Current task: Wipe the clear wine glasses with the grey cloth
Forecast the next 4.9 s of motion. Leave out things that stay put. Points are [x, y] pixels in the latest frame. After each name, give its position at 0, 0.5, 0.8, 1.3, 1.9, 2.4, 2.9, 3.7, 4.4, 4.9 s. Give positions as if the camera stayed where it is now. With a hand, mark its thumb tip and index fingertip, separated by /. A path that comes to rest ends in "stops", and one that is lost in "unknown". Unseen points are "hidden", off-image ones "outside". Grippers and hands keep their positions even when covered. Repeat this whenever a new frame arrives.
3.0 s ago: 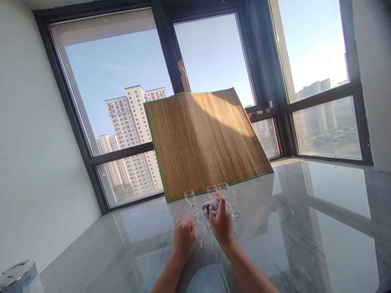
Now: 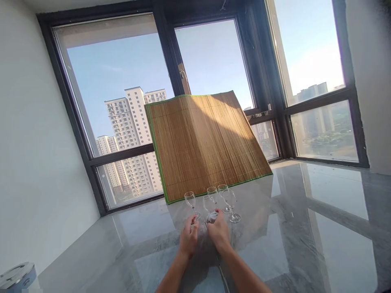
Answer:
grey cloth: [211, 218] [217, 215] [214, 214] [207, 223] [205, 221] [205, 223] [204, 222] [202, 219] [220, 227] [254, 271]
clear wine glass: [191, 203] [191, 203] [191, 203] [191, 203] [191, 203] [189, 214] [192, 217] [195, 222] [205, 224] [207, 226]
left hand: [196, 221]/[197, 216] [203, 229]/[201, 223] [202, 231]/[201, 220] [198, 229]/[200, 220] [197, 230]/[200, 222] [190, 222]/[186, 217] [191, 220]/[193, 217] [186, 224]/[191, 216] [206, 228]/[206, 225] [213, 238]/[209, 229]
right hand: [211, 224]/[213, 210] [218, 224]/[222, 206] [214, 221]/[222, 204] [211, 232]/[208, 213] [213, 230]/[209, 209] [212, 235]/[206, 217] [211, 231]/[205, 210] [209, 225]/[202, 205] [220, 229]/[219, 208] outside/[237, 242]

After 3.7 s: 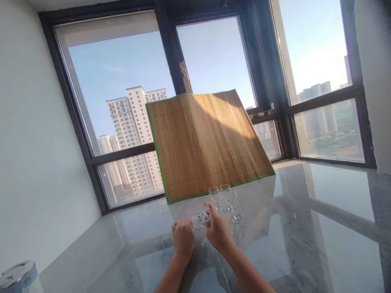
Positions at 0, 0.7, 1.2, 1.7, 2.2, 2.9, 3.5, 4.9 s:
grey cloth: [204, 219] [222, 227] [251, 271] [276, 248] [290, 235] [292, 250] [289, 250] [313, 255]
clear wine glass: [216, 203] [216, 203] [216, 203] [216, 203] [216, 203] [216, 203] [216, 203] [176, 218]
clear wine glass: [197, 222] [207, 224] [208, 227] [216, 223] [226, 220] [201, 215] [177, 210] [177, 210]
left hand: [188, 224]/[193, 216] [208, 229]/[208, 225] [215, 238]/[211, 230] unknown
right hand: [211, 225]/[204, 205] [222, 230]/[222, 208] outside/[242, 244] unknown

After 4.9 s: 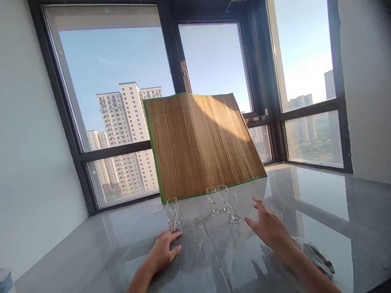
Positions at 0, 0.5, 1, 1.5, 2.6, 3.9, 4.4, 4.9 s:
clear wine glass: [212, 200] [212, 200] [212, 200] [212, 200] [196, 207] [186, 207] stops
clear wine glass: [223, 199] [223, 199] [223, 199] [223, 199] [223, 199] [218, 202] [194, 215] [190, 216]
clear wine glass: [232, 206] [224, 210] [181, 237] [175, 235] stops
left hand: [178, 248]/[182, 233] [180, 248]/[185, 232] [165, 239]/[171, 239] [183, 254]/[177, 229] [182, 246]/[179, 228] [182, 242]/[177, 229] stops
right hand: [248, 216]/[253, 199] [222, 210]/[226, 203] [179, 241]/[183, 227] [217, 222]/[214, 213] [200, 235]/[197, 220] [215, 223]/[215, 214] [196, 242]/[192, 231] [216, 238]/[210, 228]

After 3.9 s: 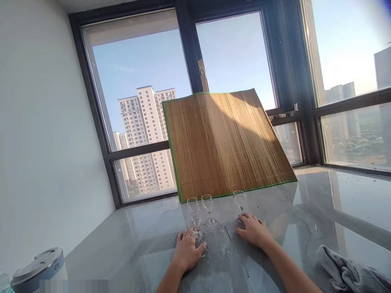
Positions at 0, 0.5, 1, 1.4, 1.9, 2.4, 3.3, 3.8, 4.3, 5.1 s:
grey cloth: [353, 273] [353, 273] [353, 273] [306, 265] [241, 255] [240, 260] [232, 227] [229, 226] [225, 238] [217, 242]
clear wine glass: [241, 205] [216, 217] [212, 217] stops
clear wine glass: [199, 236] [199, 236] [199, 236] [200, 235] [200, 234] [205, 234] [221, 235] [220, 235] [219, 241] [216, 226]
left hand: [204, 243]/[198, 229] [205, 244]/[198, 229] [204, 243]/[197, 227] [202, 235]/[195, 234] [203, 237]/[199, 243] [207, 237]/[207, 238] [213, 241]/[215, 239] [206, 242]/[208, 241] [212, 247]/[212, 247] [208, 237]/[212, 228]
right hand: [238, 228]/[238, 218] [220, 245]/[214, 233] [242, 244]/[234, 233] unknown

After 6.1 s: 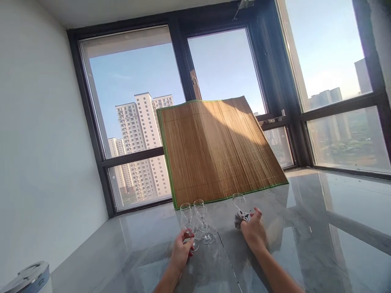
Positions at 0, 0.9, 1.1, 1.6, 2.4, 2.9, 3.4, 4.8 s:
grey cloth: [243, 219] [229, 235] [225, 239] [220, 239] [223, 230] [223, 239] [223, 243] hidden
clear wine glass: [189, 228] [190, 234] [191, 234] [191, 234] [212, 236] [213, 240] [214, 246] hidden
left hand: [195, 235]/[192, 230] [198, 236]/[196, 236] [198, 236]/[196, 236] [199, 237]/[198, 236] [200, 246]/[205, 243] [203, 246]/[204, 239] [211, 256]/[208, 257] [198, 241]/[203, 229]
right hand: [248, 220]/[254, 208] [239, 240]/[228, 219] [229, 245]/[225, 225] [228, 243]/[222, 224] [231, 240]/[222, 222] [226, 246]/[218, 228] [227, 248]/[216, 226] unknown

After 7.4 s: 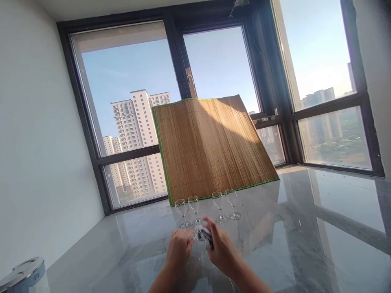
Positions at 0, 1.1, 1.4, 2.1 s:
grey cloth: [205, 235] [210, 235] [218, 227] [214, 232]
clear wine glass: [197, 233] [201, 239] [197, 227] [211, 223]
left hand: [191, 240]/[197, 237] [191, 237]/[198, 237] [195, 236]/[196, 239] [196, 237]/[196, 225]
right hand: [212, 244]/[203, 219] [212, 242]/[209, 218] [215, 226]/[218, 210] [211, 234]/[213, 220]

